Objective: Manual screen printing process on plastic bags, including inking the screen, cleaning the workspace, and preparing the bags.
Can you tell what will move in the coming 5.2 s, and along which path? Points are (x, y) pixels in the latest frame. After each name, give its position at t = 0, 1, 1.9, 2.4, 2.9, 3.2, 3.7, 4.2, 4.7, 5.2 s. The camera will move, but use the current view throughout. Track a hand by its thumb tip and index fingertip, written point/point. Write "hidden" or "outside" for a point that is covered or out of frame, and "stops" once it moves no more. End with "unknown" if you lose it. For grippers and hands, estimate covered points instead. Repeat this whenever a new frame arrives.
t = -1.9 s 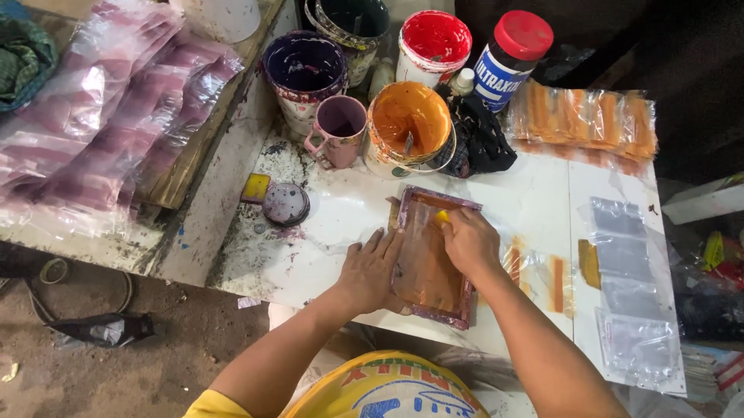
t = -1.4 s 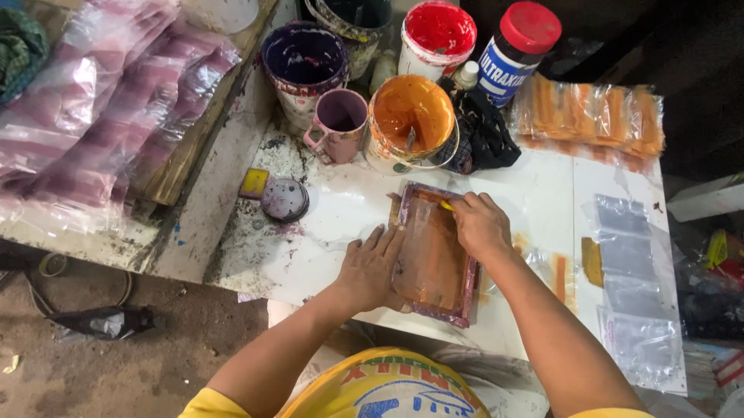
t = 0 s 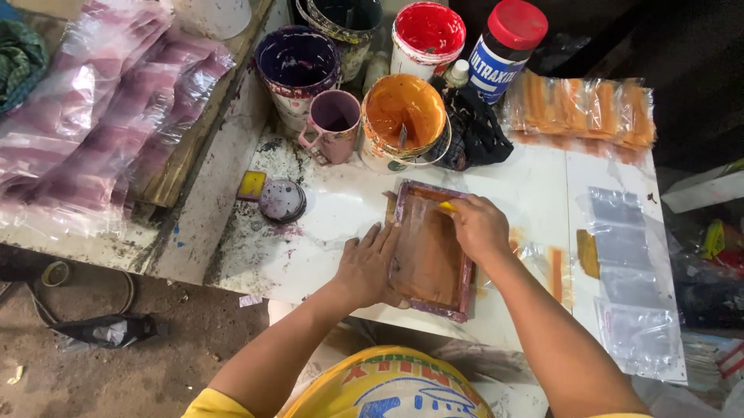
yellow squeegee: (448, 207) (449, 234) (436, 226) (407, 253) (438, 303) (442, 270) (440, 220) (436, 285) (439, 208) (419, 280)
right hand: (454, 213)/(453, 209) (453, 240)/(451, 232) (441, 235)/(442, 227) (413, 254)/(409, 256) (445, 298)/(447, 300) (450, 269)/(440, 272) (444, 219)/(451, 228) (437, 296)/(439, 289) (445, 215)/(444, 210) (426, 288)/(423, 283)

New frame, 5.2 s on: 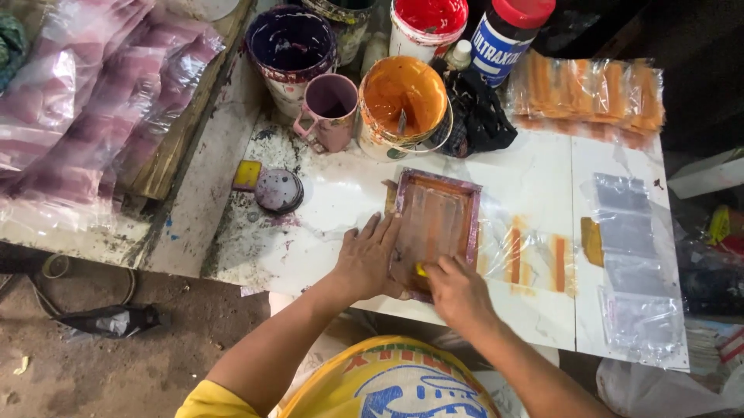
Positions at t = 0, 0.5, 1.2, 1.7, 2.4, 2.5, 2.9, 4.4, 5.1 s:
yellow squeegee: (421, 269) (432, 194) (440, 265) (299, 263) stops
wooden printing screen frame: (435, 237) (431, 240) (433, 241) (422, 239) (421, 243) (421, 243) (421, 246) (286, 211) (286, 211)
orange-striped plastic bag strip: (515, 255) (515, 255) (515, 255) (515, 255) (518, 248) (515, 249) (506, 252) (492, 252) (496, 254)
left hand: (409, 298)/(397, 219) (409, 294)/(398, 220) (408, 297)/(397, 221) (394, 235)/(381, 211) (393, 232)/(385, 233) (395, 230)/(386, 233) (387, 233)/(383, 234) (280, 203)/(242, 193) (404, 229)/(396, 221)
right hand: (428, 278)/(425, 273) (439, 198)/(437, 195) (443, 273)/(442, 267) (512, 284)/(519, 267) (557, 285)/(563, 276) (557, 287)/(565, 277) (555, 287)/(565, 276) (567, 288)/(580, 276) (563, 270)/(565, 270)

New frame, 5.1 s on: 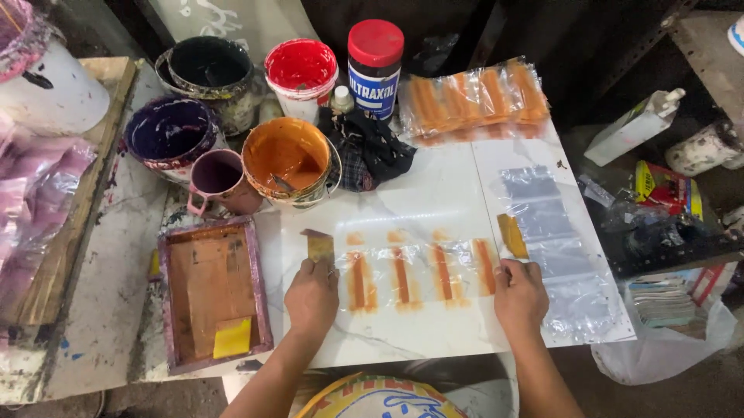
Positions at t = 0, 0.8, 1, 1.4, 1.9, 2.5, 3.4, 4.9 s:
orange-striped plastic bag strip: (421, 274) (424, 266) (447, 251) (493, 151) (488, 87) (475, 96) stops
clear plastic bag strip: (560, 252) (560, 252) (560, 252) (560, 252) (560, 252) (559, 248) (490, 288) (393, 282)
left hand: (332, 272)/(324, 266) (332, 271)/(333, 277) (357, 250)/(359, 256) (405, 135)/(404, 132) (418, 83)/(417, 81) (459, 146)/(456, 119) (484, 265)/(482, 260) (322, 254)/(320, 240)
right hand: (498, 269)/(501, 267) (512, 272)/(508, 274) (540, 255)/(538, 257) (575, 161)/(571, 156) (556, 91)/(552, 83) (563, 208)/(572, 192) (483, 289)/(495, 265) (461, 318)/(452, 309)

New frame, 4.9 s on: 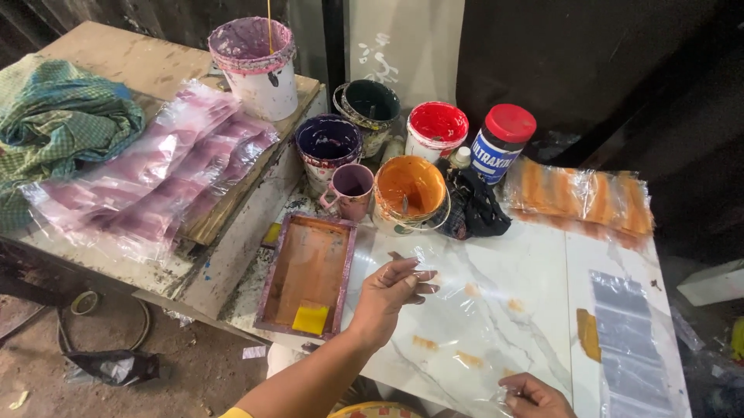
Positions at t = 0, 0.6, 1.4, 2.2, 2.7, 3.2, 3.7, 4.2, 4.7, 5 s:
clear plastic bag strip: (459, 331) (456, 349) (455, 351) (449, 304) (476, 310) (596, 372) (636, 371) (643, 359) stops
black patterned rag: (480, 208) (480, 208) (480, 208) (480, 208) (480, 208) (480, 208) (480, 208) (485, 208) (584, 271) (523, 321)
left hand: (414, 277)/(417, 265) (387, 301)/(387, 297) (423, 306)/(427, 293) (442, 269)/(445, 263) (431, 328)/(441, 312) (484, 367)/(498, 364) (423, 307)/(425, 293) (469, 267)/(466, 249) (472, 272)/(467, 248) (460, 313)/(462, 291)
right hand: (507, 399)/(500, 387) (549, 372)/(535, 355) (496, 412)/(481, 393) (411, 399)/(389, 394) (518, 342)/(511, 312) (627, 348)/(627, 333) (655, 332)/(657, 320) (491, 243)/(489, 224) (611, 305)/(627, 287) (532, 325)/(553, 304)

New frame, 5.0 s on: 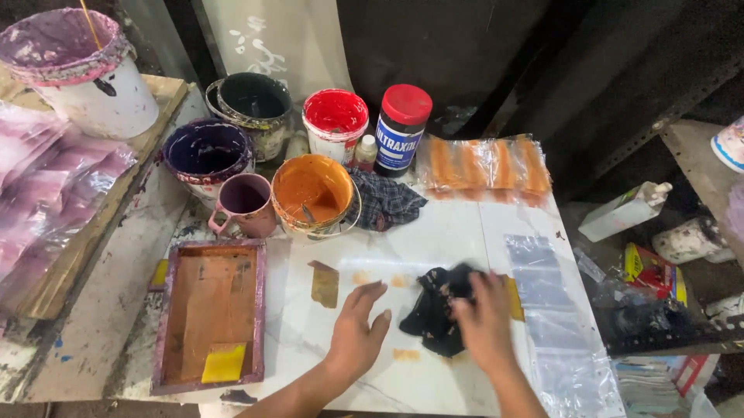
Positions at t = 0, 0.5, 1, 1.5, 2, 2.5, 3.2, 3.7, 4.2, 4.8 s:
black patterned rag: (444, 308) (399, 270) (429, 272) (426, 285) (366, 268) (458, 351) (457, 361) (365, 316) (373, 371) (410, 361)
left hand: (385, 312)/(384, 288) (338, 348)/(341, 325) (338, 346)/(333, 315) (337, 348)/(330, 316) (336, 343)/(322, 310) (334, 348)/(320, 310) (339, 357)/(322, 310) (342, 356)/(326, 308) (352, 355)/(351, 328) (340, 361)/(325, 314)
right hand: (458, 302)/(473, 276) (376, 273)/(398, 241) (410, 272)/(435, 245) (407, 290)/(426, 257) (351, 271)/(358, 242) (441, 366)/(457, 330) (435, 374)/(454, 333) (337, 333)/(349, 290) (407, 356)/(405, 351) (377, 391)/(377, 344)

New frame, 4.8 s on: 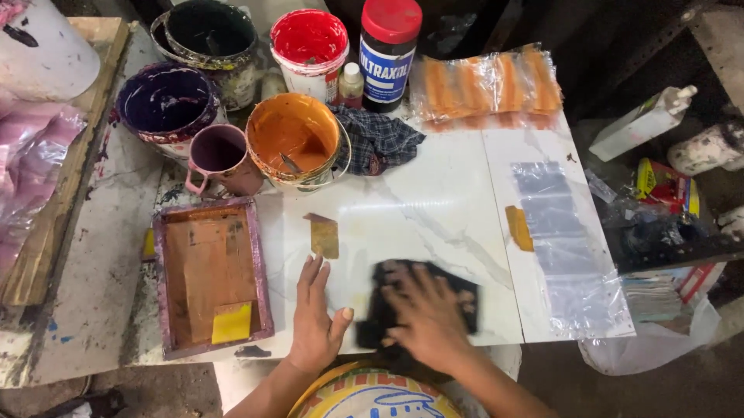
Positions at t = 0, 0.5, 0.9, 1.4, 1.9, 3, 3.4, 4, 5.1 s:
black patterned rag: (418, 304) (469, 260) (374, 263) (463, 244) (397, 294) (443, 314) (417, 286) (360, 283) (449, 177)
left hand: (347, 311)/(327, 266) (343, 308)/(328, 264) (339, 315)/(314, 262) (338, 312)/(319, 260) (340, 309)/(320, 259) (371, 310)/(351, 269) (376, 338)/(365, 278) (403, 353)/(383, 288) (400, 292)/(380, 245)
right hand: (388, 333)/(384, 289) (436, 264)/(447, 230) (331, 277)/(340, 237) (433, 244)/(446, 213) (368, 316)/(361, 271) (405, 334)/(420, 287) (386, 293)/(402, 254) (421, 327)/(412, 298) (418, 177)/(439, 155)

